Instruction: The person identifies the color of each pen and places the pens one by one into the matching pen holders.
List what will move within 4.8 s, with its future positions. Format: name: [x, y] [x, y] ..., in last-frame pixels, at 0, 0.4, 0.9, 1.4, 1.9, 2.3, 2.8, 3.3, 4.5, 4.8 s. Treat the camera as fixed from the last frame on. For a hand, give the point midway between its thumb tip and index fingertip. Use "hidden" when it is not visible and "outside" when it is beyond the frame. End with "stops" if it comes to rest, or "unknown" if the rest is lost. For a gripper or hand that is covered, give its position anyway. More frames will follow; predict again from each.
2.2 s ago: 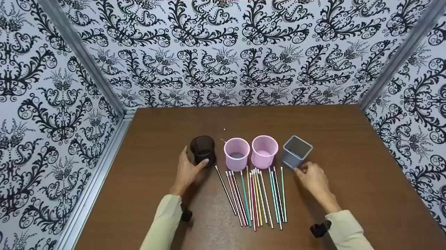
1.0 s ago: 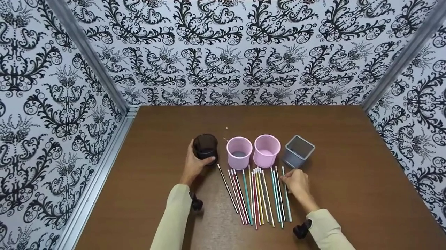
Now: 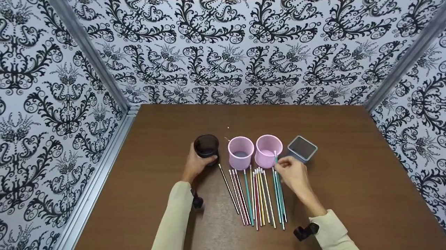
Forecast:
teal pencil: [279, 182] [267, 168] [245, 158] [232, 143] [222, 130] [219, 126] [216, 138] [217, 143] stops
right hand: [278, 166] [268, 152] [247, 142] [233, 129] [228, 118] [227, 118] [220, 130] [223, 138] [243, 134] [250, 141]

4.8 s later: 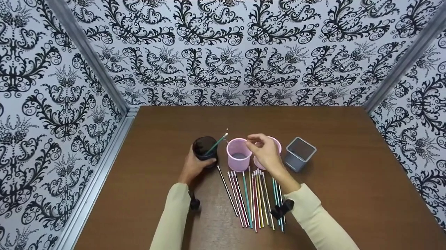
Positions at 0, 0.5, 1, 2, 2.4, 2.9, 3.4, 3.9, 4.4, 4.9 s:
teal pencil: [278, 199] [278, 199] [278, 199] [278, 201] [277, 202] [271, 197] [255, 183] [227, 156] [219, 138] [215, 147]
right hand: [248, 143] [257, 156] [265, 171] [279, 184] [278, 184] [267, 177] [247, 166] [229, 143] [228, 129] [223, 140]

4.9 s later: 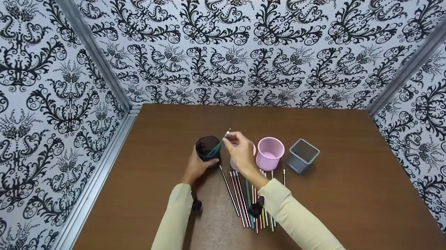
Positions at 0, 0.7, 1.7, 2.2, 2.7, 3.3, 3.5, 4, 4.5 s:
black pencil: [284, 179] [284, 179] [284, 179] [284, 179] [284, 179] [284, 179] [284, 179] [284, 179] [296, 194]
left hand: [211, 152] [211, 152] [210, 153] [210, 157] [207, 165] [225, 178] [239, 181] [263, 172] [270, 161]
right hand: [226, 139] [223, 148] [236, 155] [248, 167] [264, 176] [282, 186] [286, 187] [287, 186] [285, 190]

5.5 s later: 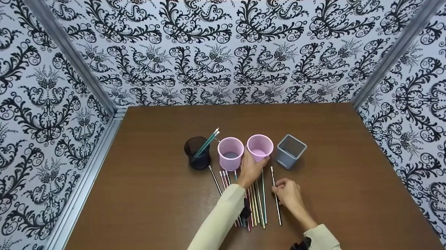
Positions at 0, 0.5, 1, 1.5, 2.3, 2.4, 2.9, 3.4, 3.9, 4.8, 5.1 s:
black pencil: [276, 196] [280, 193] [276, 164] [274, 140] [271, 135] [268, 137] [264, 142] [266, 142] [258, 143] stops
left hand: [261, 153] [261, 154] [261, 153] [260, 154] [261, 153] [261, 153] [260, 153] [260, 154] [258, 156] [225, 182] [220, 187]
right hand: [276, 189] [280, 181] [282, 156] [278, 135] [274, 131] [272, 134] [268, 142] [268, 143] [271, 141] [297, 149] [299, 152]

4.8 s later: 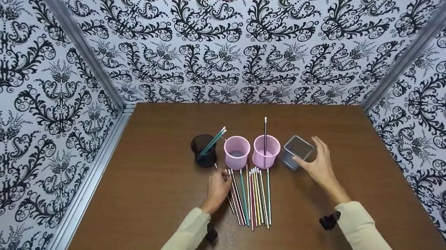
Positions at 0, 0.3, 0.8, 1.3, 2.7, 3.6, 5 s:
red pencil: [233, 199] [233, 199] [235, 197] [236, 198] [263, 184] [279, 138] [282, 145]
left hand: [230, 180] [225, 185] [231, 183] [232, 181] [261, 171] [272, 129] [272, 133]
right hand: [304, 150] [305, 154] [299, 158] [299, 161] stops

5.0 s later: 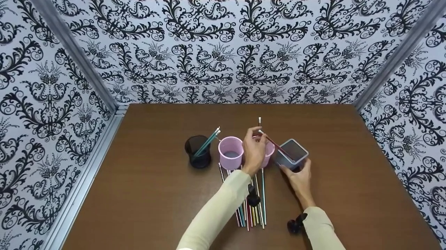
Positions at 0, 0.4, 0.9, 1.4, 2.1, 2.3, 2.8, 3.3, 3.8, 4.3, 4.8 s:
left hand: [266, 134] [274, 138] [273, 140] [266, 139] [234, 158] [229, 163] [228, 161] [232, 155] [234, 153] stops
right hand: [293, 162] [293, 162] [293, 162] [293, 162] [299, 167] [299, 177] [275, 185] [262, 184] [260, 185] [259, 183] [259, 179]

